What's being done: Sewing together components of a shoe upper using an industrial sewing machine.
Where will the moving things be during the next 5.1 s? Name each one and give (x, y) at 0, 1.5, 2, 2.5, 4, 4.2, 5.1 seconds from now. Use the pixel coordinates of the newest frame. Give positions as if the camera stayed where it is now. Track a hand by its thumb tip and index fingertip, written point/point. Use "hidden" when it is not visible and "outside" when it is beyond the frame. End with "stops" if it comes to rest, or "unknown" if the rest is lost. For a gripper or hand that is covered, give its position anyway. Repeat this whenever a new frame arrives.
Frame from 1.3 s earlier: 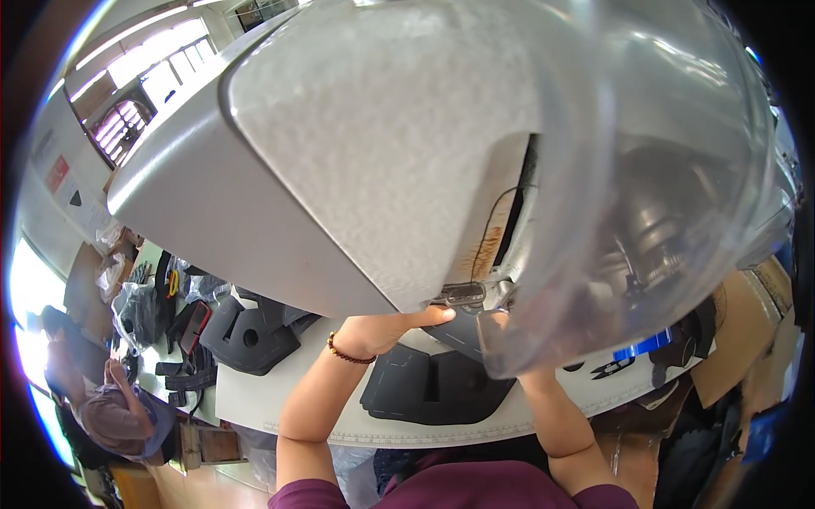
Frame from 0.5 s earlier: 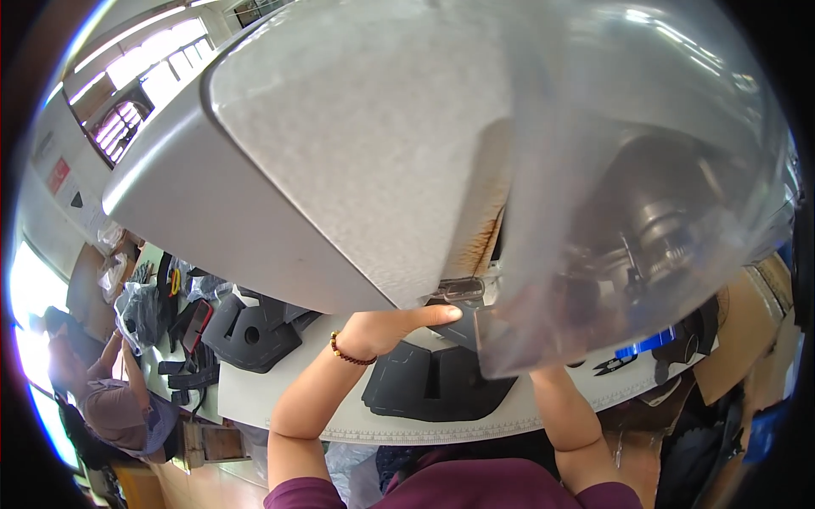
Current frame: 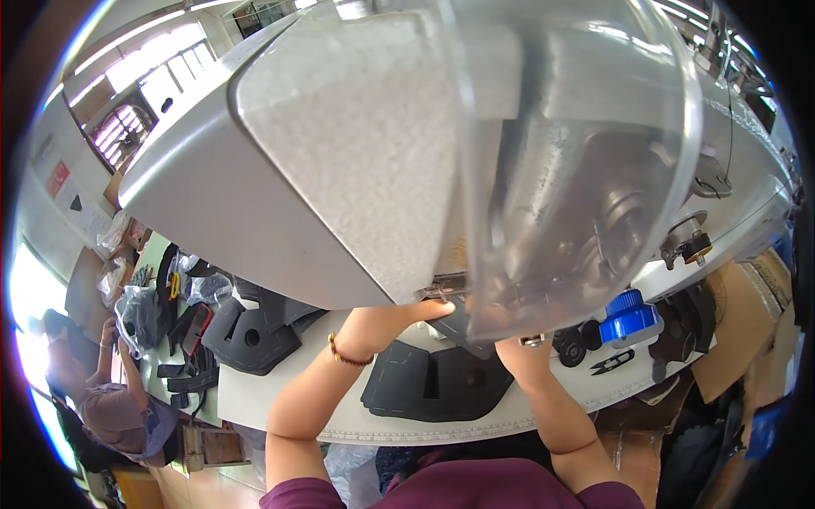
left hand: (451, 305)/(440, 292) (457, 343)/(466, 323) (441, 339)/(460, 320) (425, 337)/(455, 315) (463, 355)/(467, 333) (467, 343)/(470, 328) (454, 345)/(464, 321)
right hand: (487, 313)/(496, 310) (500, 283)/(502, 278) (487, 311)/(490, 305) (481, 312)/(490, 314) (516, 292)/(521, 281) (510, 286)/(514, 274) (514, 305)/(527, 303)

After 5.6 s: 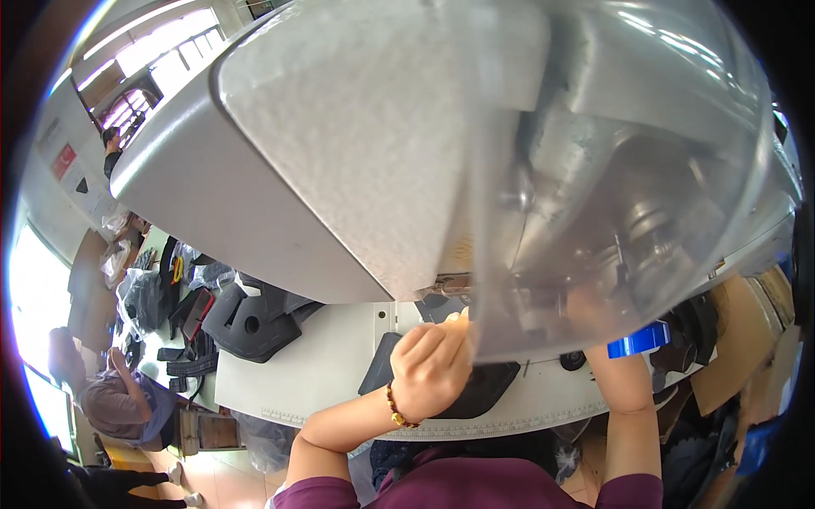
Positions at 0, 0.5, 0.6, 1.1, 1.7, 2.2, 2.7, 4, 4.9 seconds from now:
dark gray shoe panel with attached round badge: (466, 321) (475, 328) (474, 328) (468, 327) (475, 345) (466, 341) (465, 339) (454, 335) (458, 355)
left hand: (451, 349)/(457, 333) (449, 340)/(460, 321) (445, 338)/(458, 319) (434, 333)/(449, 316) (445, 355)/(445, 352) (439, 343)/(452, 323) (434, 340)/(451, 330) (423, 337)/(444, 318) (431, 346)/(450, 329)
right hand: (548, 301)/(558, 285) (514, 285)/(519, 261) (510, 284)/(515, 259) (493, 306)/(494, 277) (498, 304)/(498, 294) (487, 306)/(486, 293) (522, 280)/(526, 268) (483, 319)/(489, 306) (495, 311)/(498, 284)

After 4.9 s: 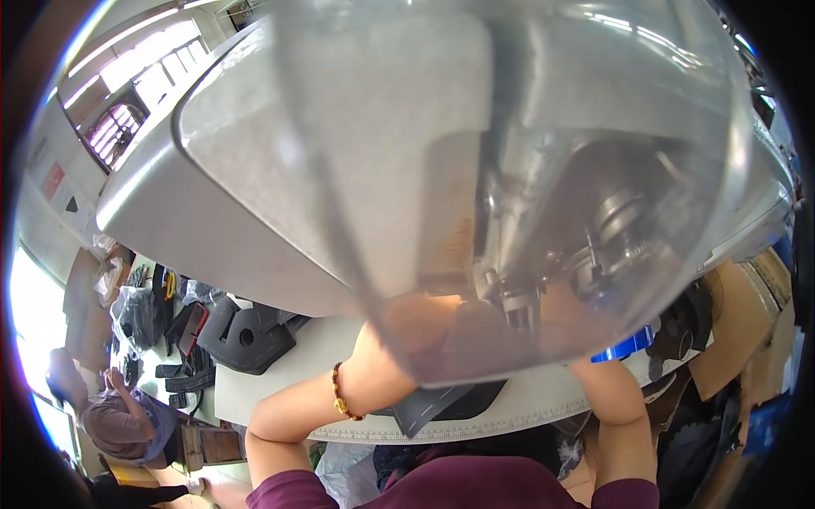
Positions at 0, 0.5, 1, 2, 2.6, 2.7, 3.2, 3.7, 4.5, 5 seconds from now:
dark gray shoe panel with attached round badge: (458, 356) (454, 360) (448, 347) (446, 347) (454, 340) (454, 338) (450, 334) (465, 340) stops
left hand: (431, 349)/(449, 332) (428, 353)/(445, 330) (419, 341)/(441, 319) (420, 351)/(436, 329) (423, 346)/(444, 326) (424, 343)/(443, 324) (418, 358)/(437, 334) (439, 360)/(443, 344) (429, 361)/(435, 343) (443, 353)/(446, 335)
right hand: (493, 311)/(494, 285) (488, 311)/(484, 282) (479, 323)/(480, 311) (480, 311)/(477, 283) (485, 302)/(481, 283) (482, 302)/(483, 282) (474, 317)/(483, 296) (457, 319)/(462, 302) (488, 303)/(489, 297) (486, 296)/(489, 290)

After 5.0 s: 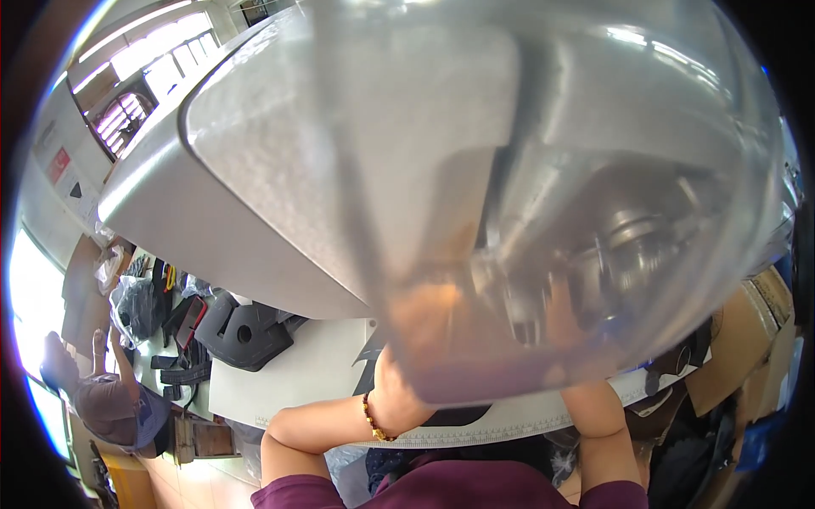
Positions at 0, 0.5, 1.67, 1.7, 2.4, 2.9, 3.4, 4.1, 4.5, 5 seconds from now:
dark gray shoe panel with attached round badge: (463, 349) (456, 349) (461, 330) (461, 330) (448, 331) (451, 332) (448, 332) (446, 328) (559, 328) (547, 405)
left hand: (442, 360)/(445, 342) (427, 351)/(449, 330) (439, 357)/(453, 332) (437, 357)/(452, 332) (407, 339)/(435, 323) (418, 347)/(441, 328) (409, 341)/(436, 328) (408, 322)/(433, 311) (439, 375)/(444, 363) (531, 416)/(548, 390)
right hand: (488, 304)/(490, 298) (490, 318)/(495, 309) (497, 321)/(500, 295) (497, 320)/(501, 294) (471, 334)/(467, 319) (460, 347)/(471, 340) (472, 344)/(474, 343) (455, 349)/(455, 346) (579, 316)/(580, 303) (597, 440)/(601, 423)

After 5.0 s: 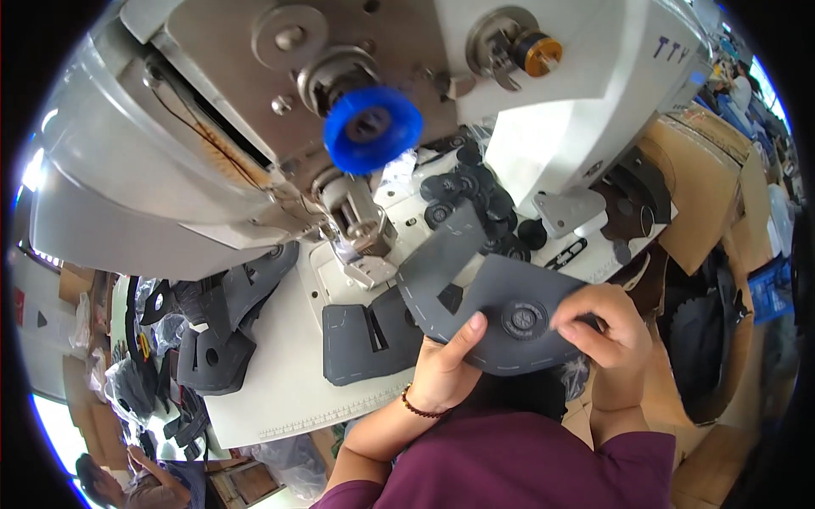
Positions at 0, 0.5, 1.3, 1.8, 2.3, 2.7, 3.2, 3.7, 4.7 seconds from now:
dark gray shoe panel with attached round badge: (490, 303) (455, 361) (385, 380) (379, 372) (365, 355) (365, 357) (343, 361) (268, 269) (252, 279)
left hand: (479, 320)/(490, 288) (428, 352)/(455, 314) (376, 354)/(383, 329) (376, 321)/(393, 336) (365, 318)/(383, 329) (377, 331)/(381, 323) (383, 374)/(342, 324) (287, 280)/(261, 261) (413, 385)/(382, 318)
right hand: (566, 322)/(559, 300) (524, 301)/(494, 306) (480, 310)/(465, 311) (447, 326)/(424, 305) (455, 303)/(426, 286) (462, 301)/(433, 297) (455, 314)/(421, 298) (491, 251)/(484, 243) (450, 229)/(449, 202)

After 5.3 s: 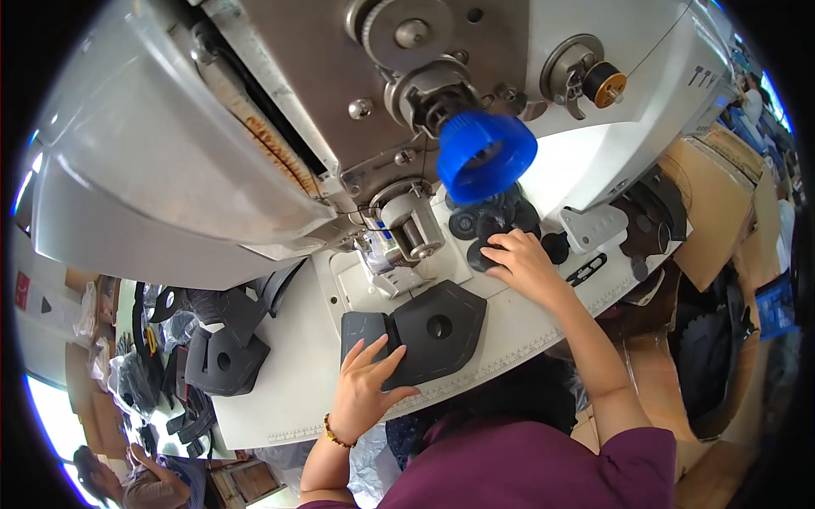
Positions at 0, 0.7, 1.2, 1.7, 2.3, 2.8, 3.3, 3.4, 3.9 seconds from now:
dark gray shoe panel with round hole: (415, 335) (401, 338) (394, 349) (402, 352) (394, 330) (380, 323) stops
round black logo badge: (483, 256) (481, 250) (481, 269) (453, 288) (424, 339) (421, 335) (413, 334) stops
left hand: (418, 393)/(405, 350) (381, 388)/(397, 363) (338, 352)/(328, 343) (403, 380)/(404, 348) (416, 364)/(402, 336) (423, 360)/(403, 328) (417, 361)/(397, 323) stops
right hand: (495, 262)/(490, 247) (501, 248)/(492, 247) (492, 266)/(483, 255) (466, 302)/(461, 282) (465, 338)/(448, 328) (434, 337)/(431, 310) (427, 334)/(419, 308) (427, 334)/(419, 309) (426, 332)/(427, 313)

